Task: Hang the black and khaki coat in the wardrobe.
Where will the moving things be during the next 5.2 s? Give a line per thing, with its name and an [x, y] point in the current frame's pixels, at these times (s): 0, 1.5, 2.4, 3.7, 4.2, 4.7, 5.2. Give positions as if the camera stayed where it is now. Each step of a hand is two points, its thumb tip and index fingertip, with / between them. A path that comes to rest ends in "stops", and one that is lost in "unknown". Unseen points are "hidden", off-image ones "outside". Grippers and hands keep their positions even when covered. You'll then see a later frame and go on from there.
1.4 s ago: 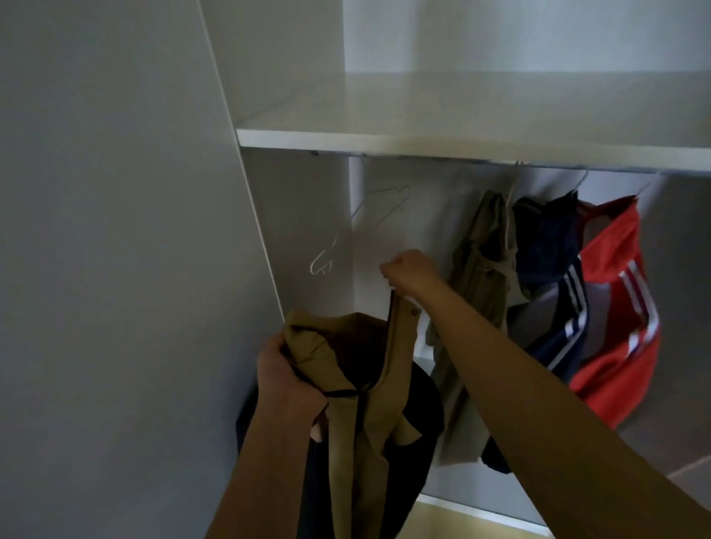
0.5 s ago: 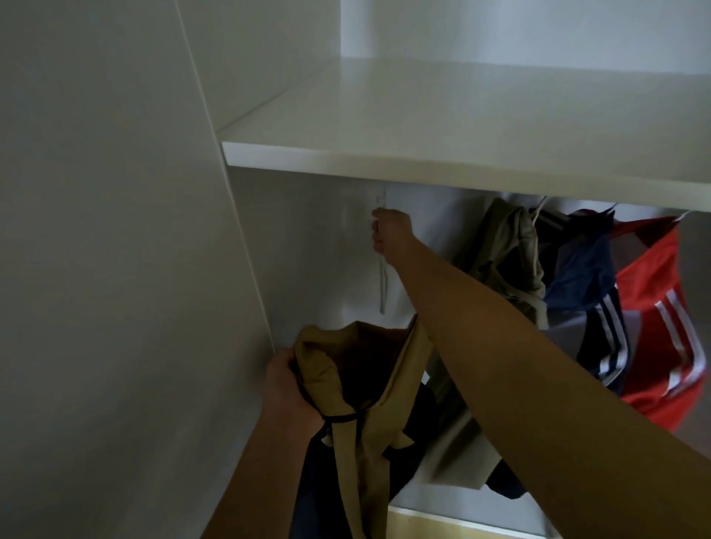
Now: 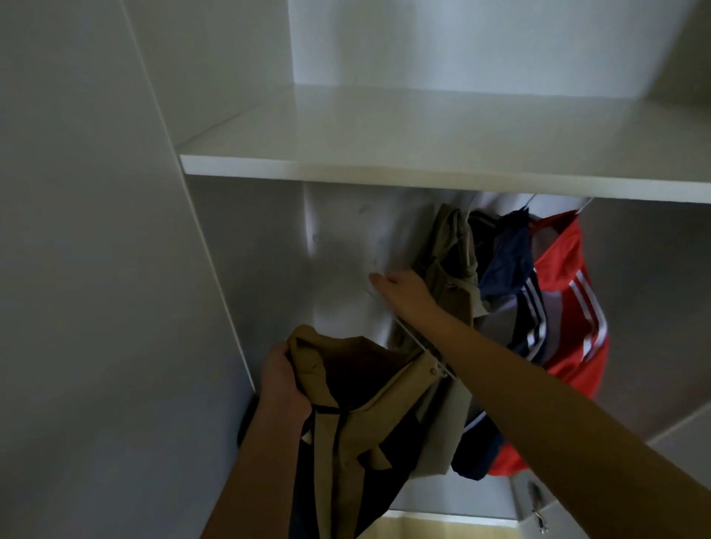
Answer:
black and khaki coat: [350, 439] outside outside [406, 326] [404, 301] [411, 311] [409, 315]
white wire hanger: [402, 322] [567, 465] [604, 472] [416, 261] [404, 227] [406, 234] [398, 238]
left hand: [284, 345]/[316, 343] [405, 352]/[424, 363] [476, 504]/[452, 509] [375, 244]/[372, 254] [366, 205]/[370, 209] [357, 240]/[359, 249] [356, 246]/[359, 254]
right hand: [373, 276]/[381, 298] [540, 441]/[555, 487] [498, 407]/[507, 438] [428, 262]/[426, 279] [420, 215]/[422, 230] [429, 250]/[418, 224] [398, 341]/[400, 335]

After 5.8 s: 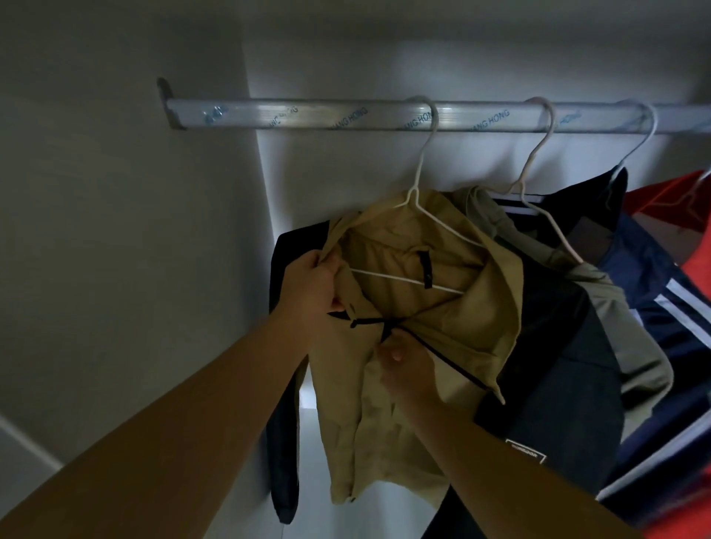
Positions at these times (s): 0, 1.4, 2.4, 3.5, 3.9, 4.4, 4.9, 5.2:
black and khaki coat: [428, 367] [428, 362] [430, 381] [427, 379] [434, 416] [397, 412] [402, 391] [402, 383]
white wire hanger: [413, 224] [413, 224] [413, 224] [426, 196] [408, 184] [403, 193] stops
left hand: [336, 249]/[345, 257] [300, 280]/[318, 294] [375, 357]/[369, 367] [469, 239]/[445, 259] [479, 209]/[459, 219] [368, 199]/[369, 223] [374, 252]/[351, 260] [325, 279]/[318, 290]
right hand: [384, 347]/[380, 345] [389, 345]/[378, 372] [408, 261]/[394, 285] [520, 342]/[528, 339] [505, 366]/[518, 368] [441, 330]/[436, 296] [463, 326]/[449, 313] [467, 324]/[451, 324]

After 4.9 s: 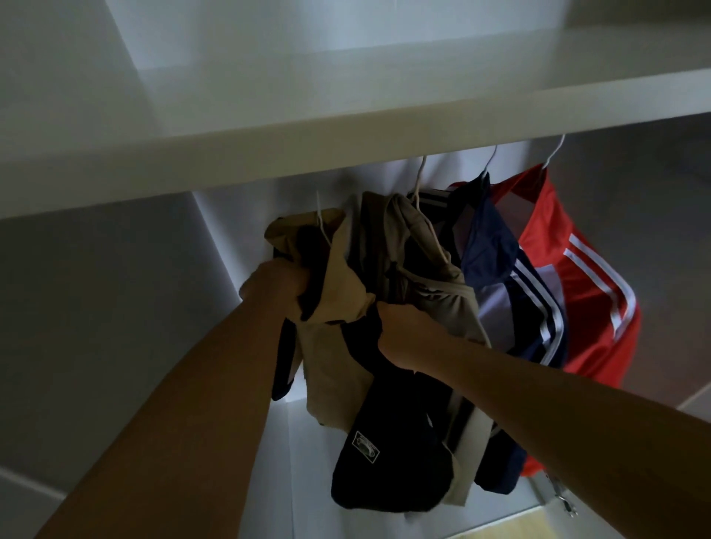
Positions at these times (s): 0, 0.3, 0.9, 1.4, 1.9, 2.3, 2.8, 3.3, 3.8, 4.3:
black and khaki coat: [361, 372] [360, 366] [350, 392] [341, 386] [311, 396] [294, 405] [288, 361] [288, 361] [288, 361] hidden
white wire hanger: [322, 224] [322, 224] [318, 229] [300, 235] [255, 244] [264, 236] [282, 225] [282, 225] hidden hidden
olive gray garment: [435, 311] [435, 311] [435, 311] [428, 357] [414, 354] [431, 373] [474, 384] [500, 387] [465, 368] [465, 368]
navy and gray striped jacket: [513, 311] [513, 311] [513, 311] [513, 311] [513, 311] [537, 339] [573, 352] stops
red striped jacket: [583, 300] [583, 300] [583, 300] [583, 300] [583, 300] [583, 300] [595, 337] [604, 337] [637, 351] [637, 351]
left hand: [307, 275]/[290, 284] [271, 306]/[267, 316] [357, 236]/[324, 247] [308, 271]/[301, 269] [260, 282]/[247, 279] [329, 297]/[309, 239] [463, 333]/[428, 328] [478, 333]/[449, 325] outside unknown
right hand: [382, 327]/[373, 316] [385, 325]/[375, 324] [331, 325]/[352, 331] [440, 275]/[437, 265] [425, 266]/[426, 257] [525, 283]/[523, 266] [586, 283]/[586, 279] [605, 291]/[603, 268] outside unknown

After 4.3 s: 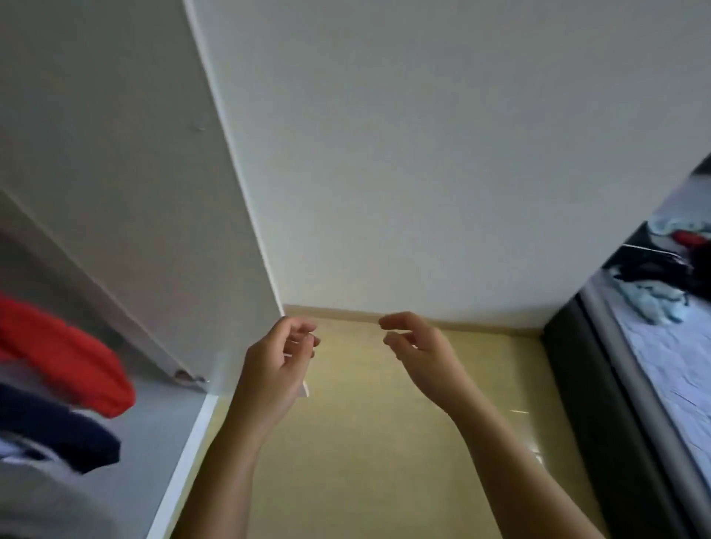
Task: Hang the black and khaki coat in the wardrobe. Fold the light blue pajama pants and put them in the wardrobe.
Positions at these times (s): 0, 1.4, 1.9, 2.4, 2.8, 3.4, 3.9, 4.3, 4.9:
light blue pajama pants: [653, 298] [653, 298] [653, 298] [653, 298] [661, 301] [667, 308] [698, 293] outside outside
dark navy garment with white trim: [650, 261] [650, 261] [650, 261] [650, 261] [644, 252] [632, 247] stops
left hand: [308, 337]/[318, 333] outside outside [674, 288]/[696, 286] [668, 268]/[669, 271] [666, 308]/[680, 314] outside outside outside
right hand: [387, 333]/[375, 322] outside outside [698, 306]/[708, 309] [679, 312]/[679, 310] [676, 329]/[676, 334] [687, 300]/[691, 296] outside outside

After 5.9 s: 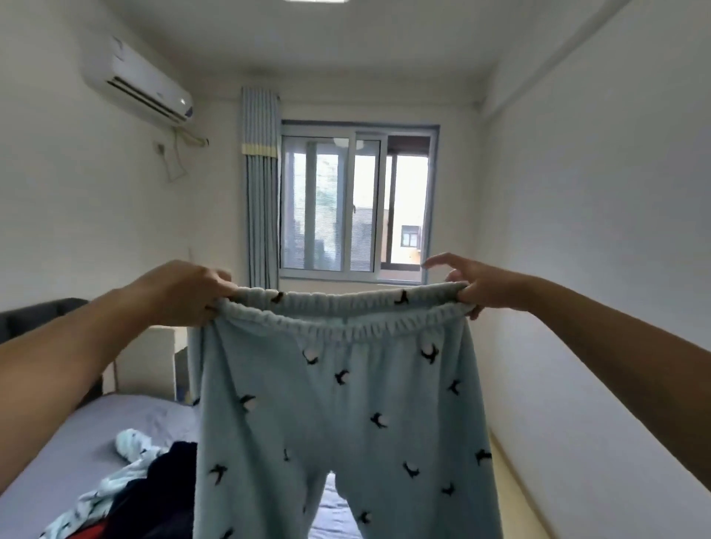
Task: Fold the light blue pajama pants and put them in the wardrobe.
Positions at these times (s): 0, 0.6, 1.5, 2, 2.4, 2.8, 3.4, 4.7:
light blue pajama pants: [342, 411] [341, 400] [347, 391] [339, 435] [352, 497] [344, 524] outside [345, 536]
left hand: [219, 307]/[231, 302] [237, 288]/[223, 288] [243, 276]/[229, 278] [214, 327]/[242, 314] [346, 380]/[356, 376] [350, 407]/[353, 381] outside/[355, 520] [279, 439]/[290, 429]
right hand: [449, 302]/[421, 277] [469, 319]/[473, 328] [481, 282]/[484, 290] [488, 331]/[481, 314] [377, 395]/[369, 384] [381, 438]/[377, 425] [385, 445]/[384, 437] [414, 432]/[414, 429]

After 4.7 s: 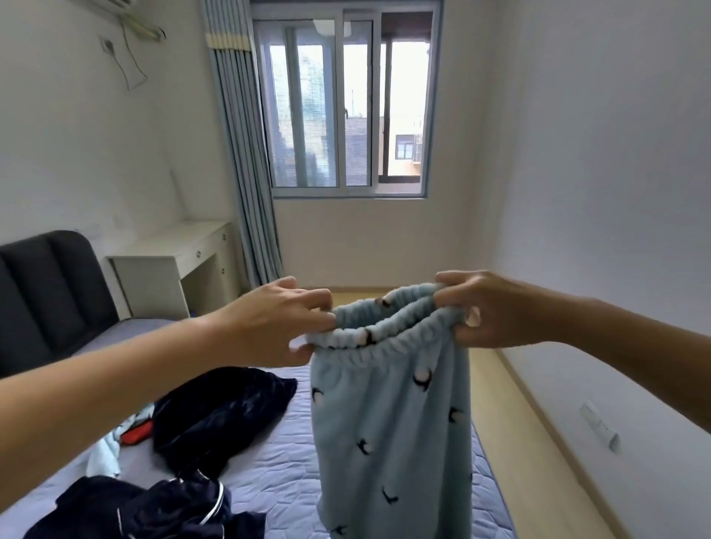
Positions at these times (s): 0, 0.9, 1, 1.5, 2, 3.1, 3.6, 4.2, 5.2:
light blue pajama pants: [391, 422] [419, 420] [410, 417] [369, 391] [353, 379] [385, 218] [365, 222] [375, 339] outside
left hand: [313, 344]/[321, 335] [327, 348]/[328, 338] [314, 327]/[312, 321] [283, 279]/[288, 267] [271, 271]/[277, 259] [289, 83]/[293, 102] [285, 47]/[291, 36] [333, 309]/[325, 302] [339, 484]/[343, 478]
right hand: [448, 329]/[449, 326] [502, 325]/[506, 328] [508, 342]/[507, 336] [484, 359]/[487, 354] [449, 362]/[448, 352] [473, 45]/[478, 82] [440, 70]/[429, 42] [438, 322]/[441, 316] [404, 480]/[407, 483]

